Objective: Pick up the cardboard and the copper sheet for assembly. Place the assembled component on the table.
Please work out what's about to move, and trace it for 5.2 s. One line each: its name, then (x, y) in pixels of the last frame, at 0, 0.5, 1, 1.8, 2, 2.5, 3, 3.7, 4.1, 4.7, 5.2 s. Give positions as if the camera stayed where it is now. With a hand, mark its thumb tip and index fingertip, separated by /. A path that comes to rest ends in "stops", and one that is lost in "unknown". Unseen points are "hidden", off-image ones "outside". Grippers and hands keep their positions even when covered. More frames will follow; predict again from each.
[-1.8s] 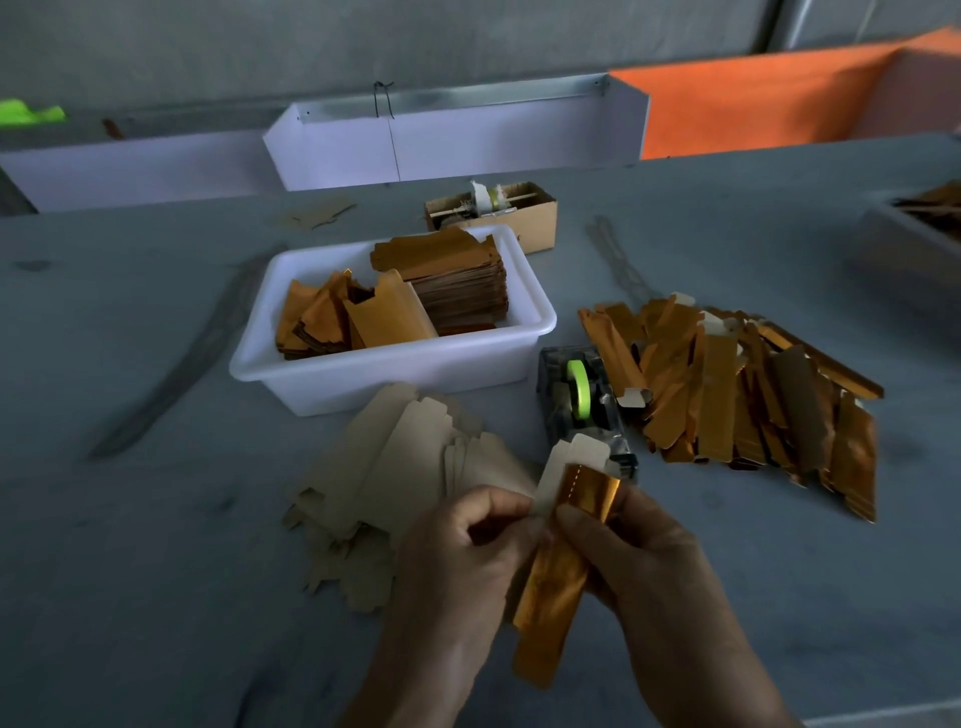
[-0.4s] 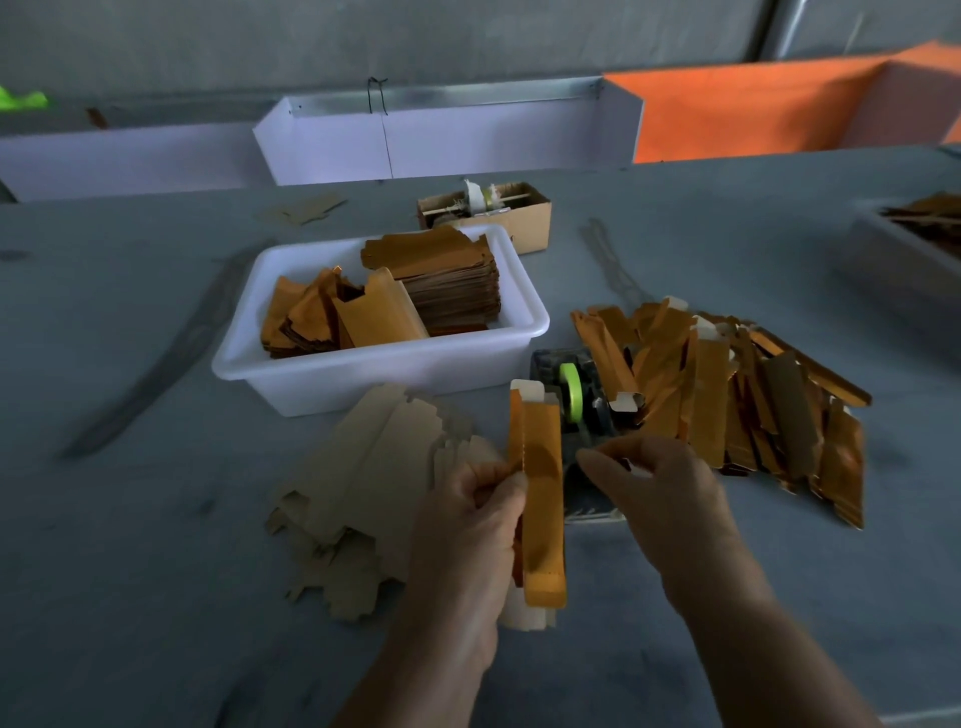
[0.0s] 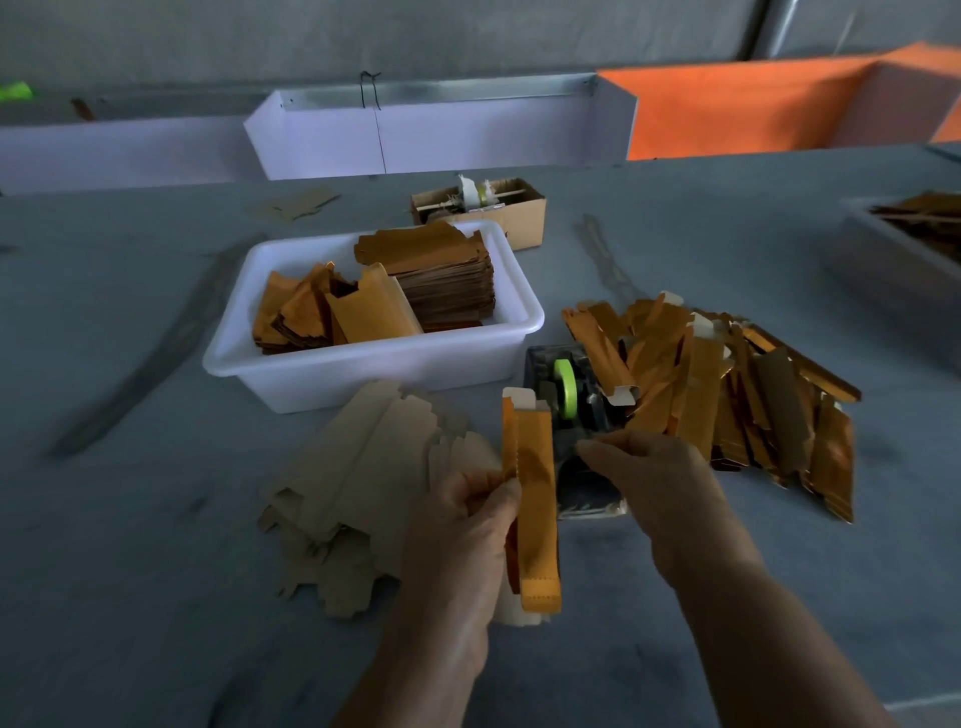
copper foil cardboard sleeve: (532, 503) (548, 479) (597, 476) (593, 510) (605, 512) (598, 498) (595, 444) (631, 453) (700, 381) stops
copper foil cardboard sleeve: hidden hidden hidden hidden hidden hidden hidden hidden (495, 529) (501, 507) (537, 499)
left hand: (513, 474)/(523, 482) (536, 458)/(541, 474) (582, 449)/(584, 454) (597, 487)/(593, 487) (597, 497)/(613, 497) (583, 479)/(596, 491) (562, 468)/(580, 482) (525, 465)/(526, 459) (474, 485)/(423, 474) (482, 479)/(479, 493) (552, 493)/(533, 478)
right hand: (580, 444)/(580, 452) (595, 465)/(598, 481) (592, 474)/(599, 485) (597, 490)/(571, 447) (596, 487)/(617, 447) (586, 483)/(614, 454) (565, 466)/(610, 435) (628, 431)/(617, 426) (716, 363)/(727, 332) (548, 504)/(544, 477) (573, 498)/(565, 509)

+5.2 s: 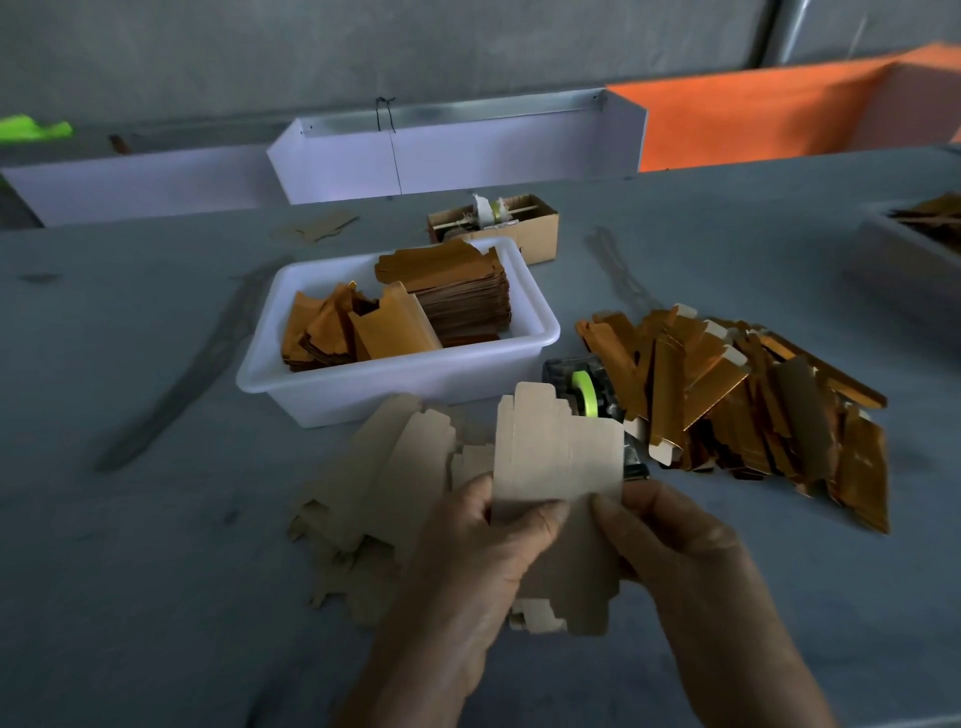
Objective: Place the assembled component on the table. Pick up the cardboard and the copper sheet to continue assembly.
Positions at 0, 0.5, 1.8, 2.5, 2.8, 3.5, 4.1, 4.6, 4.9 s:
copper foil cardboard sleeve: (557, 507) (557, 511) (599, 526) (546, 499) (573, 497) (572, 499) (609, 479) (602, 509) (608, 527)
left hand: (572, 502)/(553, 487) (571, 491)/(587, 512) (592, 629)/(597, 580) (530, 478)/(540, 493) (560, 477)/(565, 485) (562, 483)/(567, 492) (597, 452)/(595, 460) (598, 495)/(593, 492) (607, 507)/(605, 505)
right hand: (593, 507)/(585, 518) (590, 513)/(566, 489) (569, 523)/(557, 530) (617, 446)/(610, 450) (599, 458)/(611, 459) (617, 474)/(618, 494) (622, 480)/(626, 494) (625, 505)/(601, 504) (612, 504)/(619, 488)

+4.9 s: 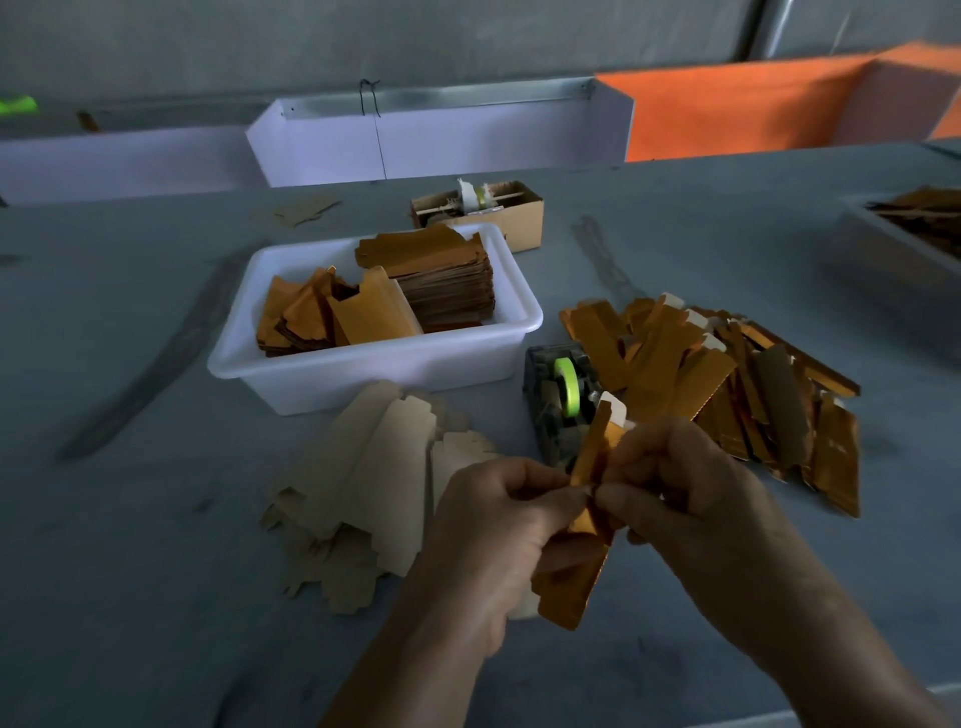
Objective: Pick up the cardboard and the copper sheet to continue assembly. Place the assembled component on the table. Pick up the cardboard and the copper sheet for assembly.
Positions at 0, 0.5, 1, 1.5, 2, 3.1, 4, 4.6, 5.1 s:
copper foil cardboard sleeve: (586, 510) (593, 522) (612, 454) (601, 497) hidden (739, 393) stops
copper foil cardboard sleeve: hidden hidden hidden (477, 474) (490, 517) (523, 469) (572, 538) (585, 465) (577, 560)
left hand: (586, 492)/(584, 491) (591, 490)/(598, 504) (580, 477)/(594, 488) (547, 470)/(561, 462) (498, 553)/(477, 491) (533, 477)/(517, 459) (576, 518)/(580, 517) (567, 549)/(558, 519) (569, 530)/(553, 532)
right hand: (590, 489)/(597, 472) (584, 494)/(609, 471) (571, 476)/(630, 463) (591, 475)/(591, 467) (733, 343)/(770, 315) (555, 487)/(549, 489) (555, 482)/(540, 478) (558, 470)/(544, 487) (573, 501)/(562, 504)

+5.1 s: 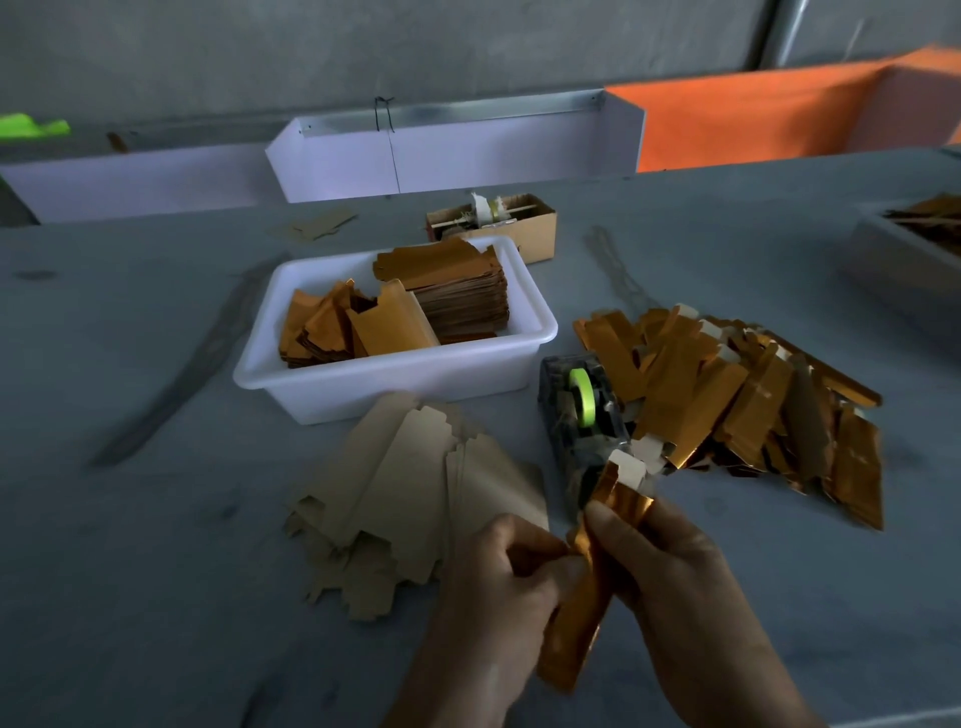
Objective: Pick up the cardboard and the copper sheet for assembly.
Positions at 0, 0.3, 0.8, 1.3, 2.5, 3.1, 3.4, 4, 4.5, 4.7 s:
copper foil cardboard sleeve: (595, 570) (547, 545) (571, 487) (577, 486) (608, 499) (613, 514) (611, 519) (606, 494) (669, 424) (688, 369)
copper foil cardboard sleeve: hidden hidden hidden hidden hidden hidden hidden (490, 481) (490, 481) (509, 532)
left hand: (586, 541)/(570, 542) (544, 524)/(543, 538) (565, 480)/(571, 491) (569, 473)/(575, 482) (608, 486)/(609, 490) (614, 492)/(630, 493) (610, 481)/(622, 503) (587, 497)/(605, 514) (493, 472)/(459, 468) (484, 486)/(429, 469)
right hand: (589, 512)/(579, 515) (619, 472)/(610, 476) (598, 449)/(599, 459) (617, 460)/(622, 470) (631, 494)/(611, 498) (611, 487)/(634, 455) (602, 493)/(626, 465) (583, 517)/(648, 483) (660, 411)/(659, 413) (741, 319)/(779, 317)

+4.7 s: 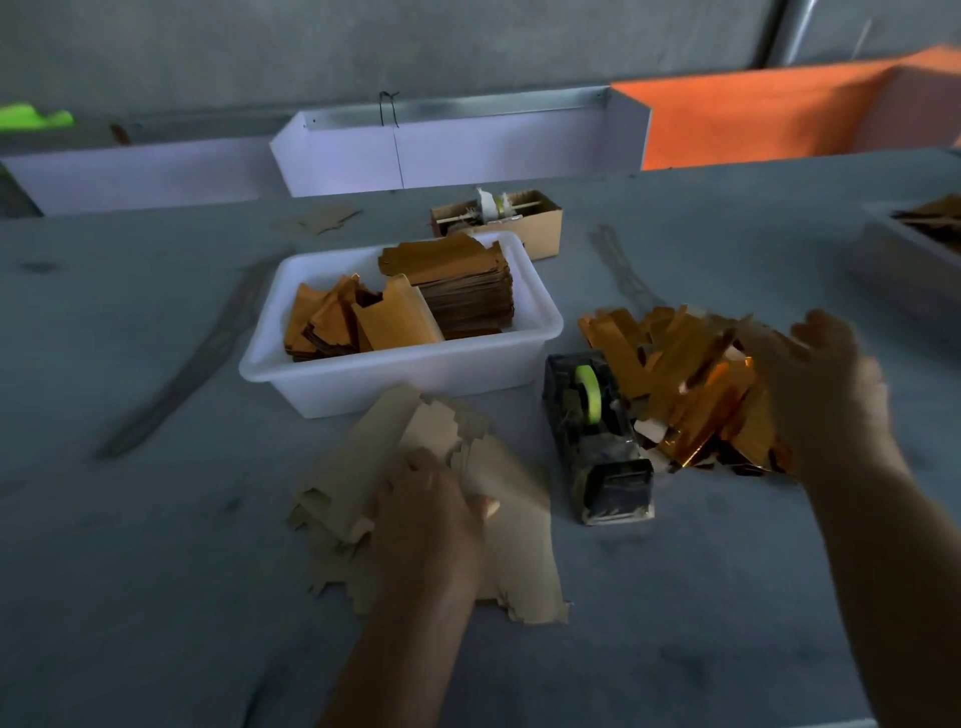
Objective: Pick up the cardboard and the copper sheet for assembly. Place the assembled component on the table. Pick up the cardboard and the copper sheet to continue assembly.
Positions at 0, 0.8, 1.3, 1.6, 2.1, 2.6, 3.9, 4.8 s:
copper foil cardboard sleeve: (514, 528) (552, 495) (544, 501) (546, 503) (582, 545) (596, 543) (513, 457) (579, 468)
left hand: (489, 482)/(433, 465) (520, 474)/(510, 492) (559, 487)/(538, 474) (558, 489)/(558, 486) (579, 509)/(602, 531) (574, 516)/(573, 490) (495, 459)/(514, 470) (565, 468)/(581, 478)
right hand: (749, 318)/(787, 317) (592, 477)/(585, 450) (586, 500)/(579, 492) (569, 510)/(570, 503) (586, 511)/(587, 492) (592, 502)/(570, 497) (623, 442)/(618, 453) (624, 456)/(627, 470)

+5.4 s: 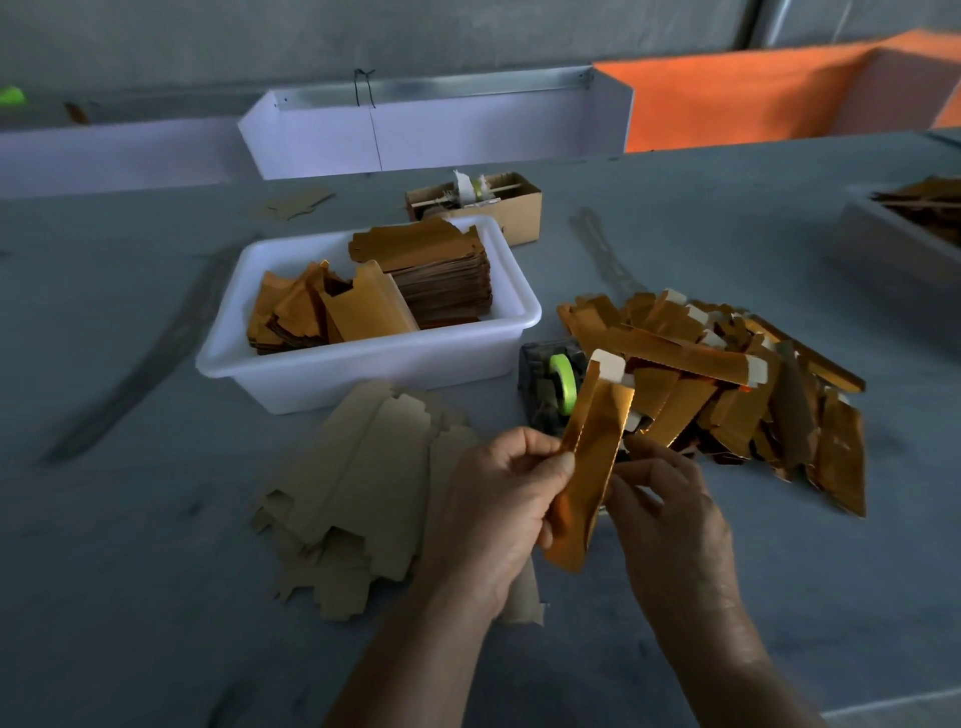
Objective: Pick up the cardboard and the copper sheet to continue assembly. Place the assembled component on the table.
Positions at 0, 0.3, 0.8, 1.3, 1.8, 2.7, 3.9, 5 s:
copper foil cardboard sleeve: (590, 459) (588, 459) (584, 472) (597, 500) (598, 480) (640, 445) (568, 265) (568, 265)
copper foil cardboard sleeve: hidden hidden hidden hidden (460, 468) (460, 468) (507, 515) (559, 571)
left hand: (571, 450)/(572, 459) (575, 437)/(580, 451) (574, 462)/(577, 462) (594, 489)/(611, 492) (575, 479)/(597, 505) (498, 473)/(478, 477) (515, 501)/(508, 475) (564, 527)/(580, 528)
right hand: (597, 474)/(598, 486) (608, 470)/(606, 481) (639, 492)/(624, 491) (592, 491)/(609, 428) (575, 490)/(611, 473) (639, 422)/(630, 394) (537, 509)/(542, 473) (549, 516)/(538, 507)

